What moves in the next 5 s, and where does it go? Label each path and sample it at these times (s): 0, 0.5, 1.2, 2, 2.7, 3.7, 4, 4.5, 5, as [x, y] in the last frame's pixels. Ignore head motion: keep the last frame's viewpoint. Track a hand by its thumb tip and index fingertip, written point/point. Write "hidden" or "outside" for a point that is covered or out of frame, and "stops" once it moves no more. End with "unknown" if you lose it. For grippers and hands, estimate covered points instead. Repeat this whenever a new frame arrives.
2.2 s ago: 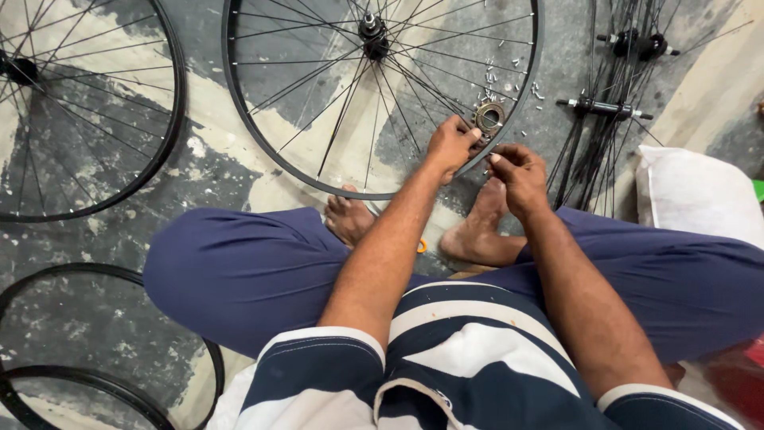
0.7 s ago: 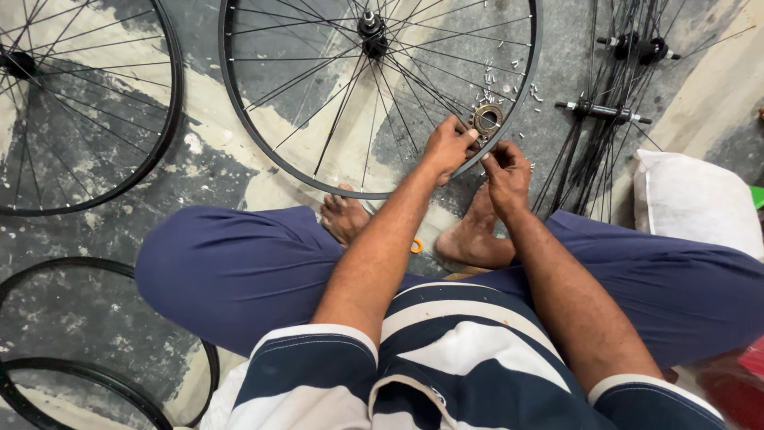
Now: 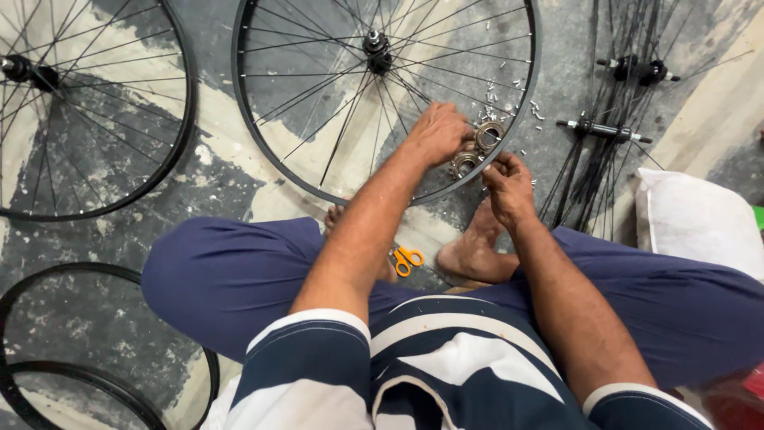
black spoked bicycle wheel: [378, 56] [373, 50] [369, 65] [372, 98] [373, 114] [361, 115] [356, 120] [355, 117] [353, 114]
left hand: [471, 148]/[464, 140] [474, 158]/[474, 144] [480, 158]/[479, 133] [272, 1]/outside [282, 2]/outside outside outside outside outside
right hand: [484, 166]/[489, 154] [484, 170]/[485, 161] [498, 161]/[485, 148] [507, 176]/[497, 170] [509, 195]/[497, 188] [499, 198]/[485, 192] [495, 202]/[484, 194] stops

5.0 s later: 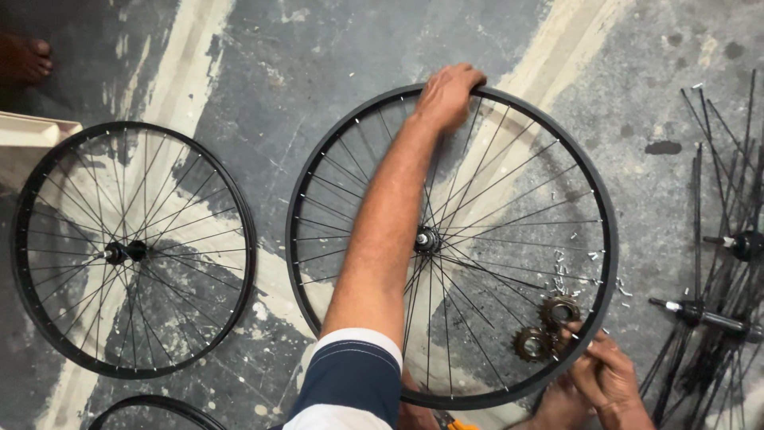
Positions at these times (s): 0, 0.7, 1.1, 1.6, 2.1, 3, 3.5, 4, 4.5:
black spoked bicycle wheel: [426, 240] [436, 236] [437, 238] [446, 226] [448, 213] [437, 232] [428, 233] stops
left hand: [460, 92]/[481, 81] [520, 93]/[537, 93] [540, 94]/[542, 102] [544, 100]/[547, 73] [320, 130]/[309, 122] [361, 105]/[360, 87] [389, 85]/[402, 70] [461, 69]/[475, 64] [475, 71]/[484, 72]
right hand: [591, 346]/[576, 328] [588, 334]/[573, 316] [585, 334]/[571, 317] [593, 319]/[581, 300] [615, 308]/[601, 298] [608, 324]/[592, 306] [599, 329]/[583, 314] [593, 331]/[576, 316] [593, 331]/[578, 316]

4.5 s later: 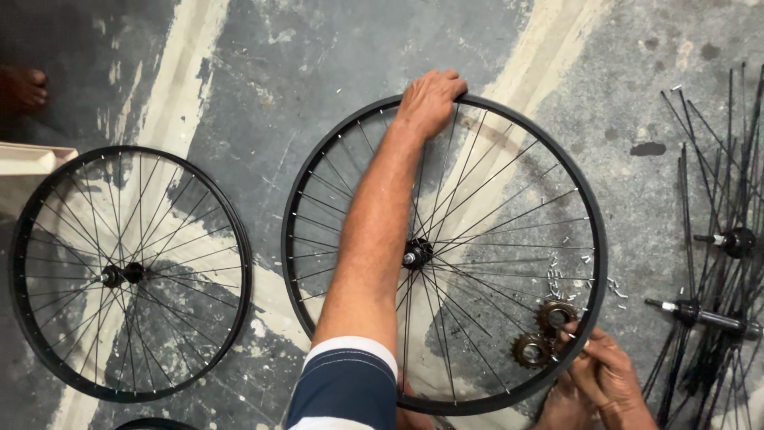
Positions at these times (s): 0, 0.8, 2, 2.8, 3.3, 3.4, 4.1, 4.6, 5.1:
black spoked bicycle wheel: [417, 253] [413, 217] [405, 202] [406, 200] [405, 202] [405, 200] [405, 201] [402, 205] [402, 209]
left hand: [451, 93]/[461, 93] [553, 292]/[556, 287] [551, 294]/[554, 285] [548, 295]/[557, 293] [543, 293]/[562, 293] [539, 292]/[561, 292] [556, 293]/[559, 274] [565, 298]/[562, 279] [564, 298]/[563, 281]
right hand: [588, 341]/[572, 326] [575, 299]/[566, 283] [579, 294]/[582, 286] [569, 295]/[591, 292] [571, 295]/[589, 294] [570, 295]/[587, 292] [567, 296]/[573, 287] stops

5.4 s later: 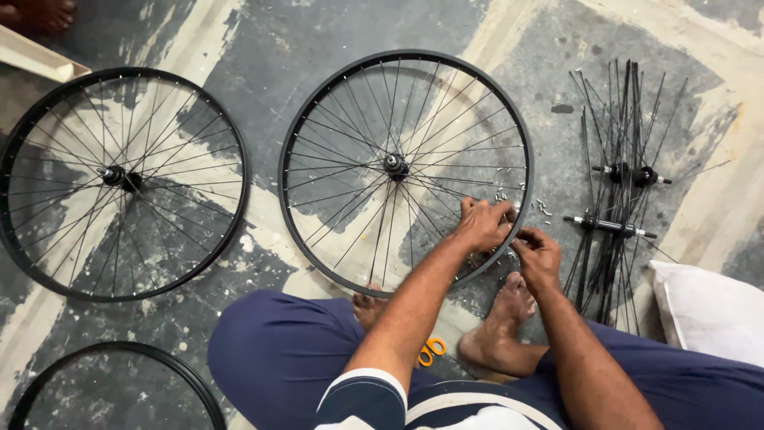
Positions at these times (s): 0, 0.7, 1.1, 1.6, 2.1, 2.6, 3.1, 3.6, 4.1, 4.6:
black spoked bicycle wheel: [396, 166] [397, 165] [394, 165] [399, 162] [394, 164] [393, 160] [395, 159] [393, 159] [390, 159] [410, 154]
left hand: [510, 227]/[510, 217] [509, 225]/[505, 225] [508, 226]/[507, 220] [514, 226]/[512, 220] [508, 227]/[506, 219] [507, 218]/[505, 208] [381, 186]/[375, 175] [426, 171]/[420, 177] [413, 160]/[412, 167] [417, 203]/[409, 202]
right hand: [511, 241]/[513, 233] [513, 237]/[516, 229] [513, 235]/[517, 228] [518, 233]/[524, 228] [515, 236]/[520, 226] [515, 231]/[517, 221] [511, 220]/[515, 216] [506, 221]/[512, 216] [503, 219]/[512, 217] [519, 212]/[531, 211]

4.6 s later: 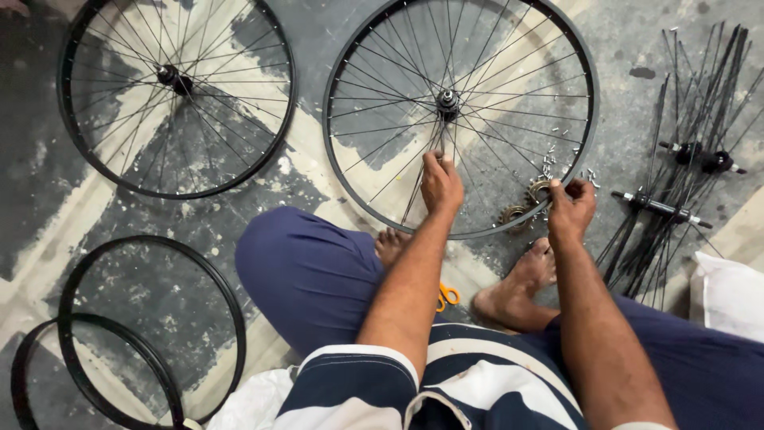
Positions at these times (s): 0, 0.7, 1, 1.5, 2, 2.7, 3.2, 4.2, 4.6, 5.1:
black spoked bicycle wheel: [448, 104] [457, 100] [460, 101] [461, 105] [470, 105] [454, 105] [434, 108] [446, 105] stops
left hand: [448, 157]/[440, 155] [463, 165]/[458, 157] [451, 167]/[447, 160] [486, 167]/[476, 157] [497, 183]/[481, 174] [536, 203]/[516, 194] [525, 194]/[511, 186] [535, 193]/[522, 188] stops
right hand: [554, 179]/[566, 180] [464, 180]/[468, 176] [471, 181]/[471, 183] [489, 203]/[489, 201] [581, 216]/[573, 209] [547, 223]/[541, 214] [557, 213]/[555, 212] [541, 212]/[552, 210] [541, 214]/[551, 213] [541, 215]/[545, 206]

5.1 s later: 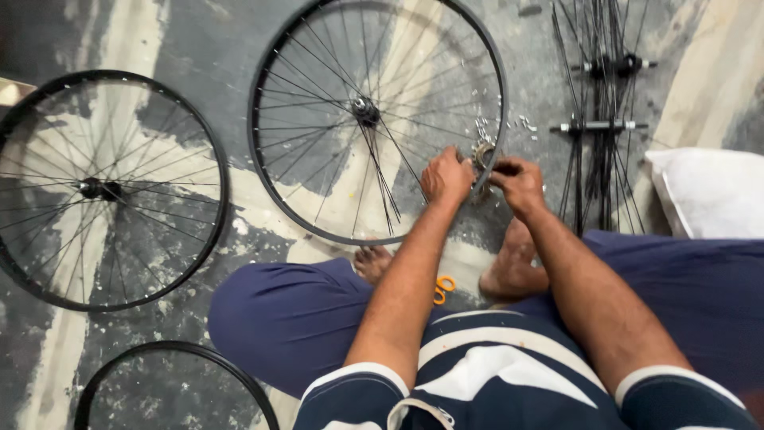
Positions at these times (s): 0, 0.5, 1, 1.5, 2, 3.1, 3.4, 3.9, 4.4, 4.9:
black spoked bicycle wheel: [366, 113] [356, 114] [357, 113] [358, 114] [361, 113] [368, 104] [358, 106] [352, 109] stops
left hand: [472, 159]/[461, 158] [472, 169]/[474, 158] [471, 165]/[471, 162] [472, 165]/[468, 163] [476, 162]/[473, 159] [439, 155]/[413, 152] [440, 170]/[431, 173] [457, 167]/[449, 163] [463, 157]/[453, 154] [464, 159]/[455, 154]
right hand: [489, 176]/[491, 166] [479, 173]/[478, 165] [477, 173]/[477, 164] [477, 177]/[479, 165] [481, 176]/[482, 161] [482, 161]/[486, 154] [483, 144]/[483, 142] [512, 168]/[514, 168] [481, 167]/[480, 162] [476, 170]/[485, 161]

